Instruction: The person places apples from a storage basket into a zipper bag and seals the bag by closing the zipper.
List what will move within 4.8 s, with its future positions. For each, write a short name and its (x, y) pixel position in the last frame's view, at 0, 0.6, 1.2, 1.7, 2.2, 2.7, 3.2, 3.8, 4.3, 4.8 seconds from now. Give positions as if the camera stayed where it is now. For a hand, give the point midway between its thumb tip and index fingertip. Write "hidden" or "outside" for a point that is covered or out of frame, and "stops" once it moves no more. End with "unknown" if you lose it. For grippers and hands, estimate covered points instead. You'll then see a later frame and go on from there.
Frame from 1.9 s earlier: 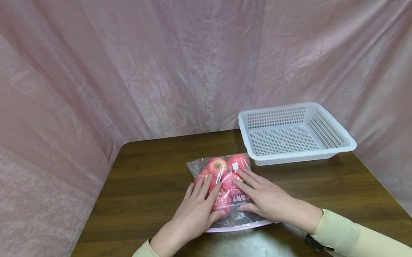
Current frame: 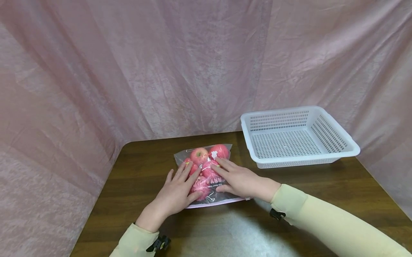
clear zipper bag of red apples: (206, 175) (202, 170) (200, 172) (198, 171) (190, 168) (182, 165) (175, 164) (163, 162) (155, 162) (146, 162)
right hand: (212, 177) (207, 173) (218, 181) (214, 181) (205, 178) (202, 177) (199, 181) (196, 185) (199, 183) (202, 177)

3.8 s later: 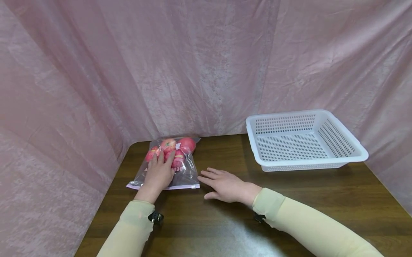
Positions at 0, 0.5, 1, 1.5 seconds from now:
clear zipper bag of red apples: (168, 162) (160, 162) (152, 162) (147, 162)
left hand: (172, 160) (165, 159) (158, 159) (153, 159)
right hand: (200, 186) (203, 184) (207, 178) (212, 174)

